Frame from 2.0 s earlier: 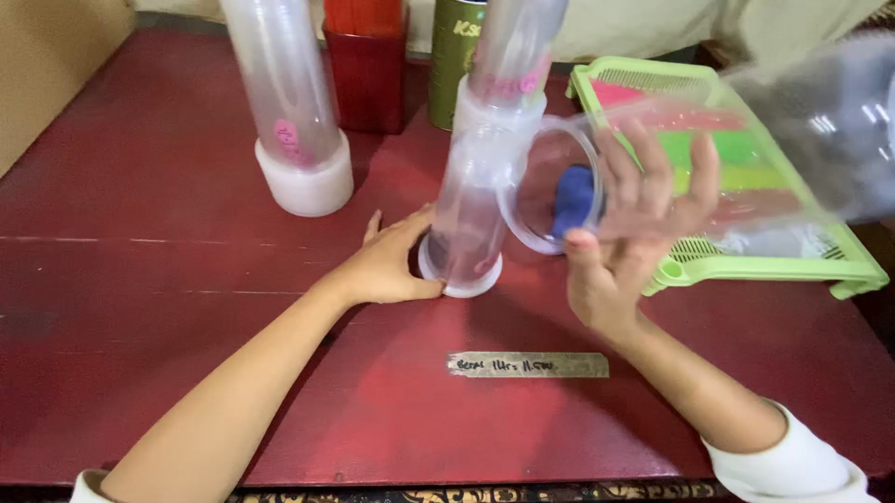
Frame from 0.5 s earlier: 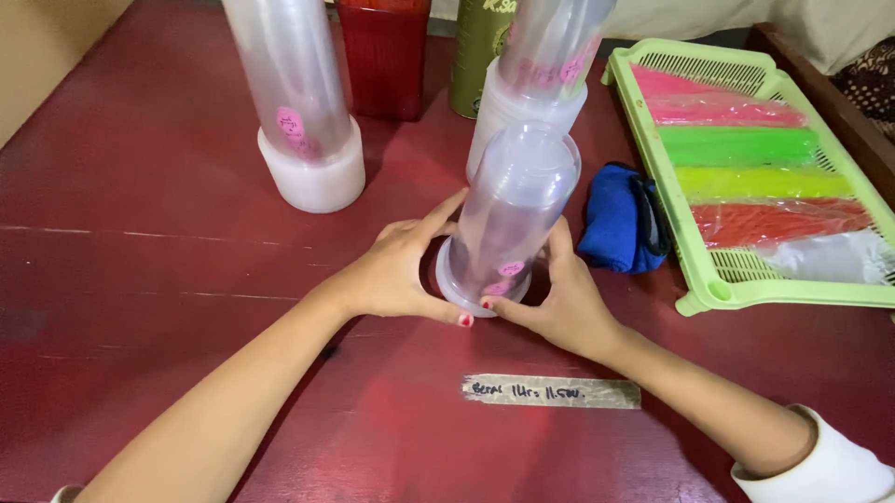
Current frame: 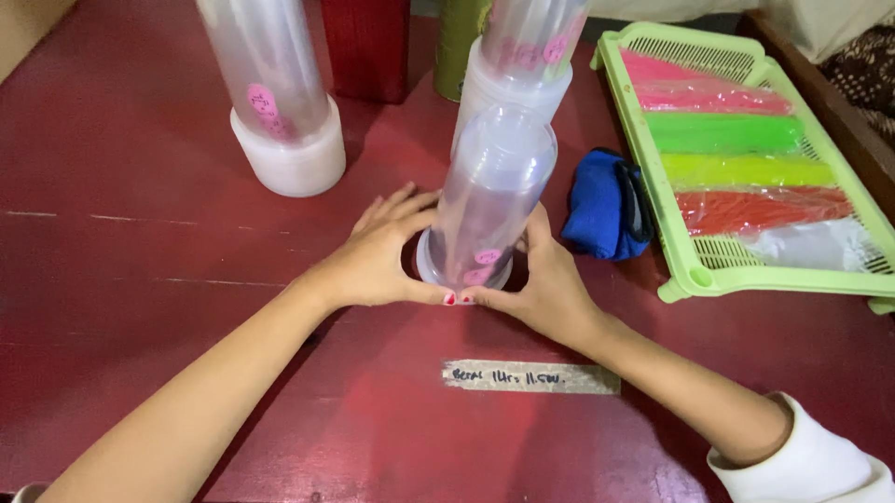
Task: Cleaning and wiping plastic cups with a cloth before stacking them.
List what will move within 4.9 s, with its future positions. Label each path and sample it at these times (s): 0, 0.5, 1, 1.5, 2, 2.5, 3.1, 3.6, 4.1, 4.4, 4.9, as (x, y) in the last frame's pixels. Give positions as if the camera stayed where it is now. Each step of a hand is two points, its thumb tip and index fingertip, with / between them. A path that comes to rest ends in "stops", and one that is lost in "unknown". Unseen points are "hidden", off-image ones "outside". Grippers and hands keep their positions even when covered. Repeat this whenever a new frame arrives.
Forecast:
short stack of clear plastic cups: (487, 203) (489, 192) (450, 275) (458, 296) (428, 249) (428, 252) (445, 249) (445, 247) (474, 274) (440, 248) (442, 246)
left hand: (454, 308)/(452, 216) (452, 271)/(447, 164) (375, 175)/(405, 192) (431, 211)/(434, 171) (442, 238)/(448, 188) (431, 226)/(435, 211) (440, 239)/(444, 194) (432, 235)/(437, 223) (423, 226)/(437, 186) (420, 220)/(439, 189) (432, 214)/(433, 181)
right hand: (457, 294)/(509, 197) (497, 248)/(525, 181) (492, 165)/(463, 205) (544, 146)/(511, 176) (478, 249)/(473, 190) (477, 245)/(461, 205) (482, 233)/(471, 168) (497, 233)/(481, 195) (562, 191)/(531, 155) (464, 234)/(458, 183) (475, 224)/(465, 187)

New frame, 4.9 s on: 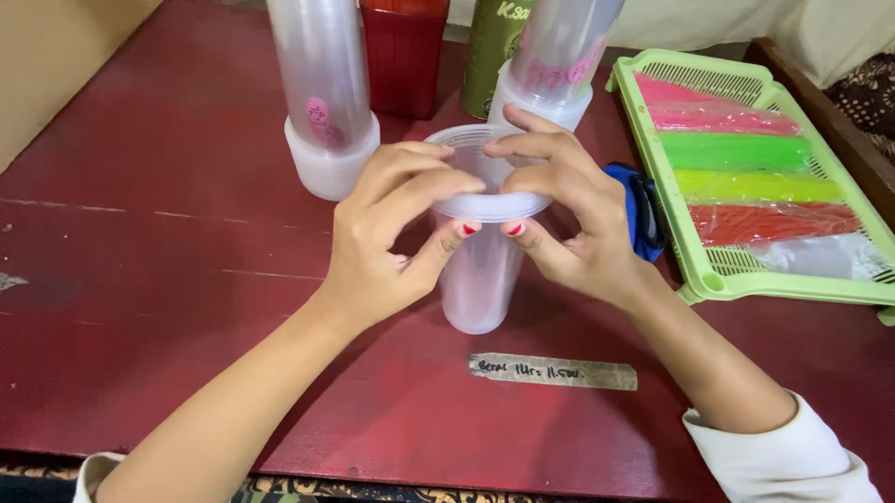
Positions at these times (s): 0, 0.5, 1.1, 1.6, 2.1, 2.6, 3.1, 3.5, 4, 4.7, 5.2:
short stack of clear plastic cups: (481, 243) (528, 271) (454, 154) (453, 156) (421, 111) stops
tall stack of clear plastic cups: (554, 70) (554, 70) (554, 70) (554, 70) (554, 70) (554, 70) (554, 70) (554, 70) (554, 70) (574, 61) (579, 69)
left hand: (474, 214)/(474, 187) (470, 231)/(463, 117) (467, 240)/(419, 152) (463, 246)/(424, 173) (464, 262)/(451, 233) (461, 266)/(450, 237) (464, 262)/(450, 236) (464, 260)/(451, 238) (511, 221)/(490, 143) (564, 158)/(518, 70) (576, 162)/(529, 76)
right hand: (511, 224)/(501, 193) (521, 169)/(511, 191) (494, 182)/(485, 167) (470, 219)/(474, 237) (477, 244)/(449, 210) (462, 244)/(439, 210) (462, 244)/(441, 210) (464, 243)/(443, 209) (568, 126)/(641, 71) (531, 112)/(567, 78) (541, 114)/(578, 65)

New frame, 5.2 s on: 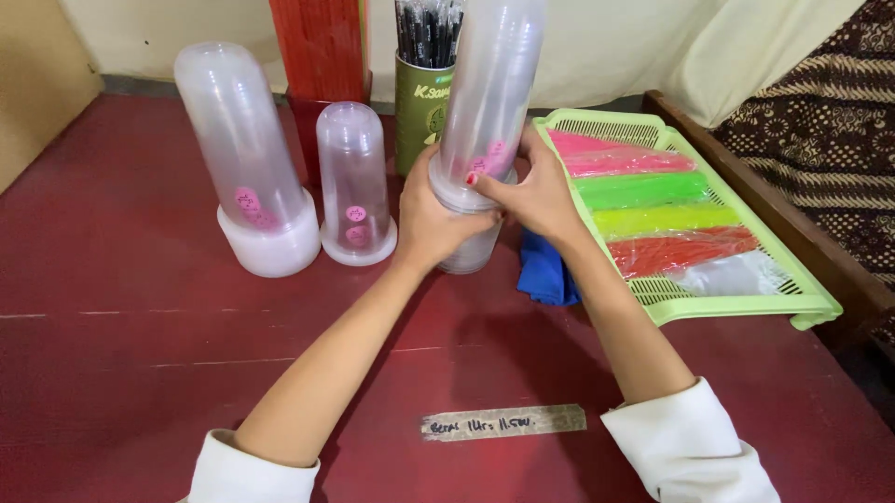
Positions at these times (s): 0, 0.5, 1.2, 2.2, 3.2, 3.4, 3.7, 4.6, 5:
tall stack of clear plastic cups: (482, 140) (494, 151) (507, 166) (501, 207) (490, 153) (478, 143) (463, 161) stops
clear plastic cup with pink sticker: (492, 91) (508, 96) (534, 104) (554, 97) (721, 64) (706, 66) (630, 67) (490, 253) (468, 299)
left hand: (500, 215)/(448, 144) (506, 224)/(468, 164) (513, 245)/(503, 170) (541, 224)/(470, 104) (515, 238)/(503, 168) (500, 234)/(487, 158) (523, 227)/(472, 148) (444, 331)/(419, 188) (409, 338)/(414, 241)
right hand: (461, 177)/(488, 132) (459, 161)/(516, 124) (497, 182)/(526, 124) (518, 136)/(561, 67) (734, 52)/(753, 16) (716, 64)/(731, 24) (632, 73)/(622, 64) (591, 213)/(534, 202) (545, 269)/(508, 283)

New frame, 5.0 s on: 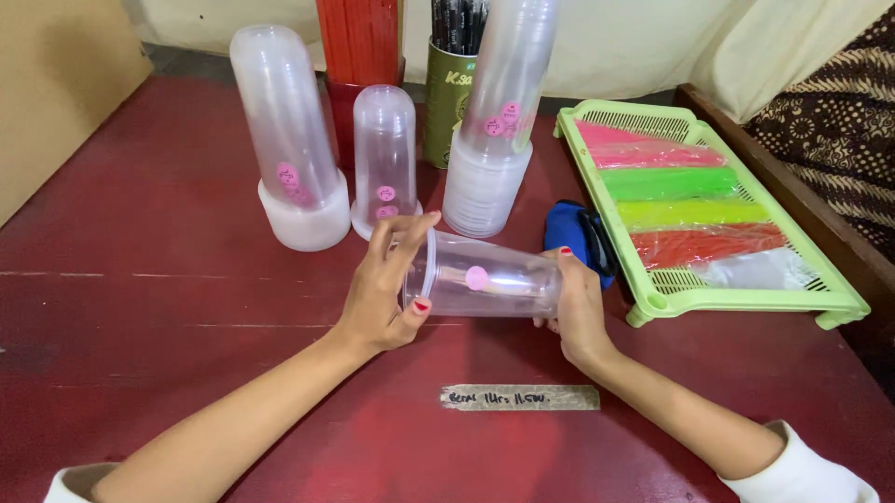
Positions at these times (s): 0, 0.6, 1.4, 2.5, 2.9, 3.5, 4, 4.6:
clear plastic cup with pink sticker: (487, 277) (496, 281) (503, 301) (505, 303) (501, 306) (508, 317) (498, 322) (490, 280)
left hand: (430, 307)/(438, 218) (426, 281)/(435, 222) (464, 371)/(458, 298) (477, 370)/(447, 290) (473, 344)/(441, 297) (448, 300)/(453, 305) (447, 310)/(448, 320) (403, 251)/(423, 215)
right hand: (563, 253)/(526, 265) (569, 254)/(541, 267) (557, 249)/(537, 271) (560, 250)/(550, 271) (560, 251)/(550, 270) (550, 250)/(547, 274) (541, 251)/(535, 275) (579, 247)/(554, 269)

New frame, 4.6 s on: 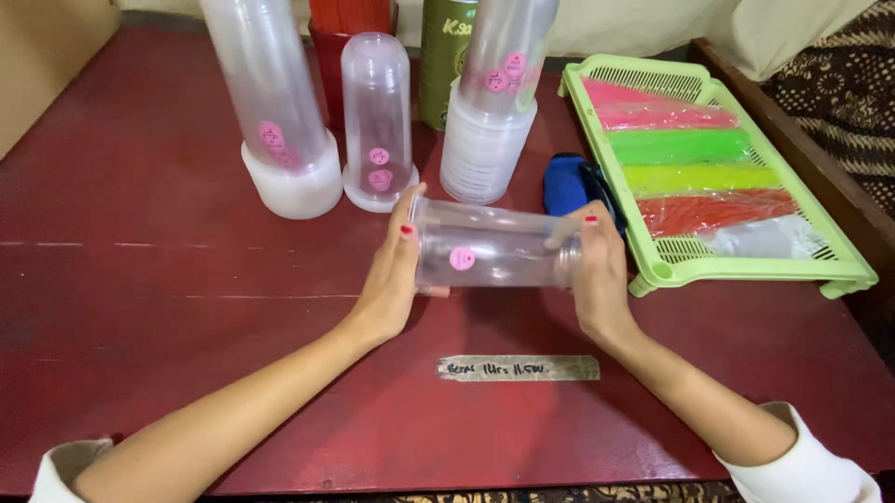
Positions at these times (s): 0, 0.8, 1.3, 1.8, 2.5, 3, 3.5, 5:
clear plastic cup with pink sticker: (495, 249) (522, 254) (471, 266) (412, 328) (399, 298) (404, 304) (335, 277) (372, 254)
clear plastic cup: hidden hidden hidden hidden hidden hidden (461, 263) outside
left hand: (405, 217)/(424, 179) (451, 318)/(426, 190) (489, 362)/(514, 289) (459, 390)/(471, 285) (455, 352)/(458, 255) (450, 359)/(456, 267) (389, 333)/(395, 234) (359, 286)/(381, 203)
right hand: (589, 214)/(561, 237) (644, 223)/(597, 210) (535, 321)/(532, 259) (509, 350)/(501, 261) (472, 368)/(485, 261) (474, 377)/(486, 271) (540, 357)/(543, 259) outside

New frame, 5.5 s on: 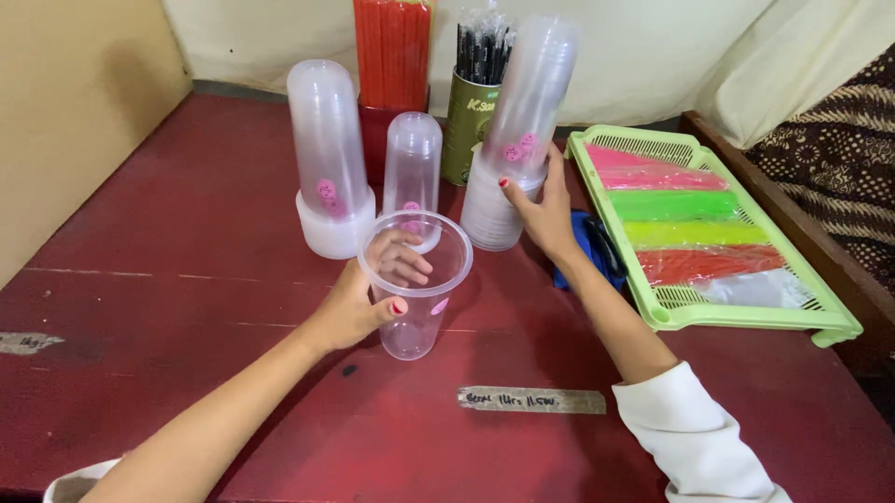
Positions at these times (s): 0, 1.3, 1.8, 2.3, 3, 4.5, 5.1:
clear plastic cup with pink sticker: (414, 286) (454, 320) (497, 308) (494, 308) (499, 307) (509, 278) (500, 288)
clear plastic cup: (531, 95) (541, 124) stops
blue cloth with black trim: (594, 251) (552, 269) (559, 268) (498, 302) (504, 289) (486, 311) (587, 274)
left hand: (405, 313)/(420, 242) (441, 326)/(435, 267) (440, 374)/(456, 290) (503, 393)/(457, 286) (484, 376)/(469, 280) (475, 355)/(458, 291) (469, 342)/(444, 254)
right hand: (500, 177)/(541, 134) (547, 287)/(564, 268) (569, 276)/(564, 243) (511, 334)/(502, 305) (510, 325)/(508, 295) (488, 351)/(490, 326) (598, 270)/(614, 230)

